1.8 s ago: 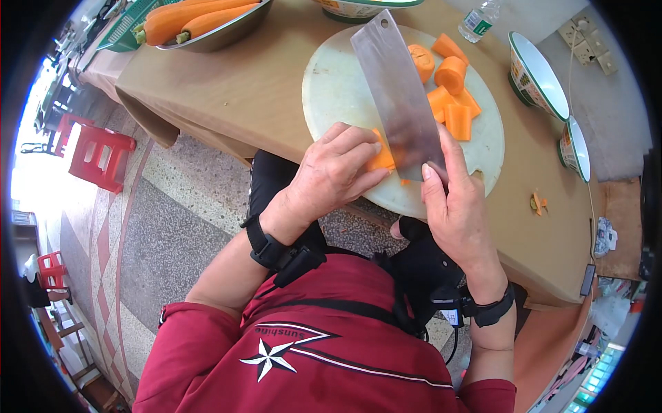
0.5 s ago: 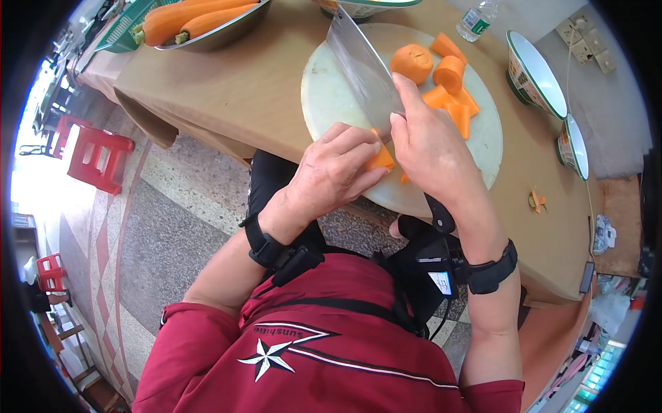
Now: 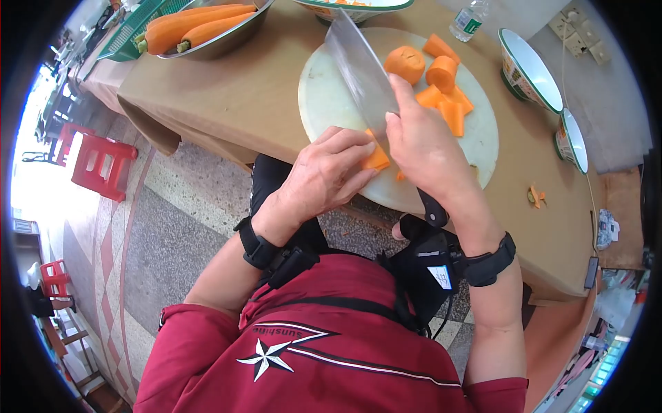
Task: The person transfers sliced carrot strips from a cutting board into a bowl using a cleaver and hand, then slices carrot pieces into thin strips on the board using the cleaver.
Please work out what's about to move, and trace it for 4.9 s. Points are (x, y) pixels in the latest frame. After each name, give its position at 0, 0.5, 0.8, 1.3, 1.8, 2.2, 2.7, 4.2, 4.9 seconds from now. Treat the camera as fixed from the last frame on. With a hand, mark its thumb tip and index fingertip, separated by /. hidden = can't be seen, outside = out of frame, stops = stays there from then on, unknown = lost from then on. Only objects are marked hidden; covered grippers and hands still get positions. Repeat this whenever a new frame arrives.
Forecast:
steel cleaver with black handle: (363, 74) (369, 81) (362, 69) (401, 92) (382, 98) stops
right hand: (391, 121)/(393, 82) (399, 127)/(403, 90) (393, 119)/(397, 80) (432, 147)/(433, 109) (420, 166)/(421, 120) (419, 167)/(421, 120) (417, 162)/(416, 120) (420, 164)/(424, 119) (418, 167)/(421, 125)

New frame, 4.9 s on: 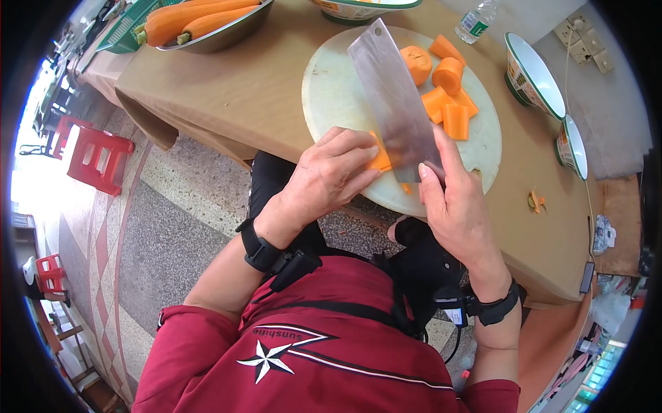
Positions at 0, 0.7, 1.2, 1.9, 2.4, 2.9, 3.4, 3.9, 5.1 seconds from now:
steel cleaver with black handle: (393, 98) (369, 78) (379, 73) (393, 99) (392, 101) (383, 98) (372, 75) (377, 72) (395, 97)
right hand: (425, 171)/(429, 128) (401, 131)/(403, 92) (406, 120)/(414, 83) (427, 170)/(429, 124) (424, 172)/(427, 125) (417, 161)/(417, 121) (395, 125)/(403, 89) (401, 124)/(411, 85) (425, 172)/(430, 123)

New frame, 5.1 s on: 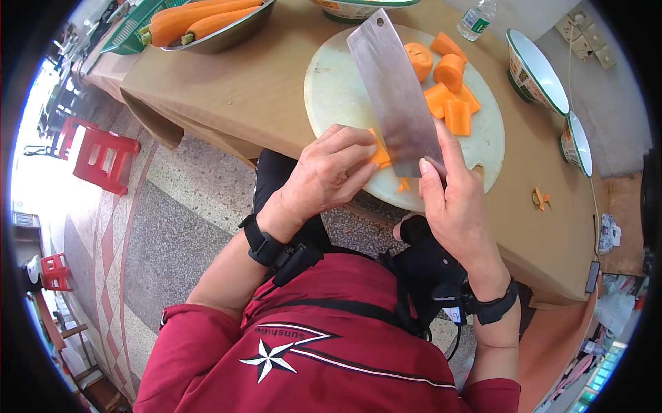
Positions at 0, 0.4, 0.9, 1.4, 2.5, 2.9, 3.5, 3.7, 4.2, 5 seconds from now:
steel cleaver with black handle: (394, 92) (391, 94) (378, 81) (368, 58) (395, 92) (392, 90) (387, 92) (385, 93) (384, 94) (368, 81)
right hand: (425, 166)/(430, 117) (423, 165)/(427, 117) (407, 137)/(413, 98) (394, 102)/(400, 66) (424, 165)/(429, 118) (421, 167)/(428, 118) (419, 168)/(427, 117) (416, 170)/(422, 119) (413, 169)/(422, 118) (400, 132)/(403, 92)

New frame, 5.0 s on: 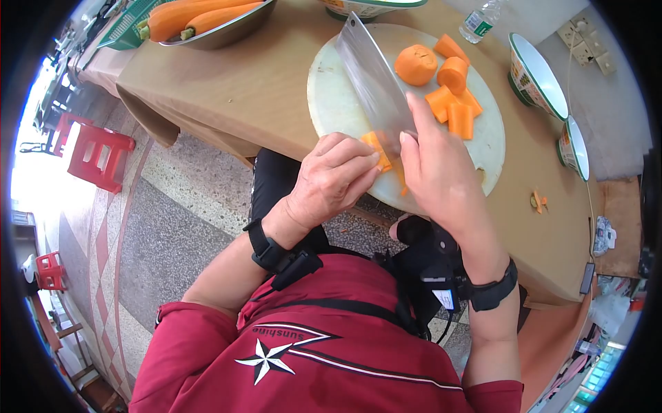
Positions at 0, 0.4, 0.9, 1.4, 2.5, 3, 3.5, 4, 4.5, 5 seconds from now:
steel cleaver with black handle: (375, 83) (382, 63) (400, 98) (395, 100) (376, 95) (369, 64) (398, 89) (392, 104) (385, 105) (369, 92)
right hand: (407, 135)/(410, 95) (403, 112)/(409, 81) (430, 173)/(434, 130) (427, 180)/(435, 132) (408, 163)/(410, 120) (394, 117)/(403, 78) (432, 166)/(433, 123) (425, 181)/(430, 135) (420, 181)/(425, 135) (405, 157)/(405, 114)

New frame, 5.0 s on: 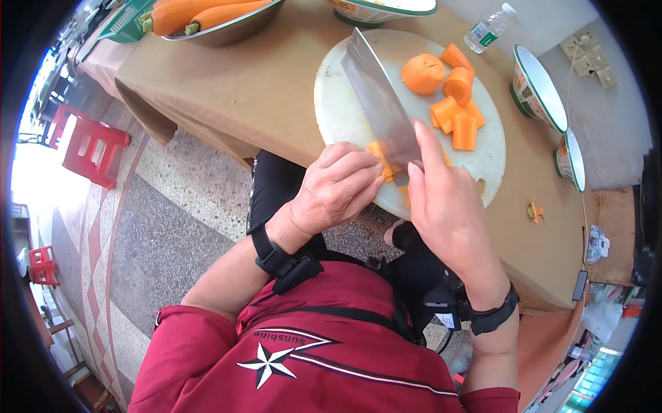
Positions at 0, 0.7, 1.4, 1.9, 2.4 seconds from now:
steel cleaver with black handle: (382, 101) (405, 74) (401, 109) (396, 108) (378, 84)
right hand: (414, 168)/(416, 125) (424, 135)/(433, 99) (430, 185)/(435, 139) (422, 181)/(430, 139) (406, 138)/(413, 98)

